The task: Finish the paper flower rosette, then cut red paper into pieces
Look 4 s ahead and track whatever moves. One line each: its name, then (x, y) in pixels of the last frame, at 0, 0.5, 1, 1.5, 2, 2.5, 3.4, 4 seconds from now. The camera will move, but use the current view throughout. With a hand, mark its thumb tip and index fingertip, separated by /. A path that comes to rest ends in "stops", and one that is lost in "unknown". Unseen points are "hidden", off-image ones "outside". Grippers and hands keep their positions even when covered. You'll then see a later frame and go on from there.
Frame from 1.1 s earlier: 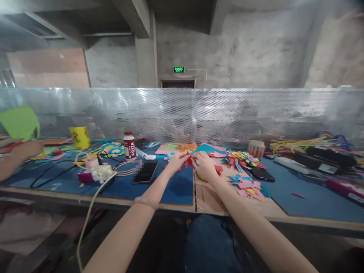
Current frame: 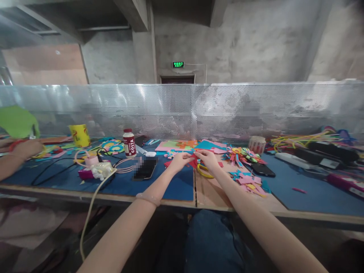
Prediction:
left hand: (196, 159)/(196, 159) (195, 158)/(194, 158) (196, 159)/(194, 159) (196, 162)/(195, 162) (191, 158)/(191, 158) (189, 153)/(189, 153) (193, 160)/(193, 161) (196, 163)/(193, 165)
right hand: (195, 153)/(194, 155) (196, 152)/(195, 154) (195, 152)/(195, 154) (197, 152)/(197, 156) (191, 157)/(197, 164) (190, 158)/(192, 164) (192, 157)/(196, 161) (193, 157)/(198, 160)

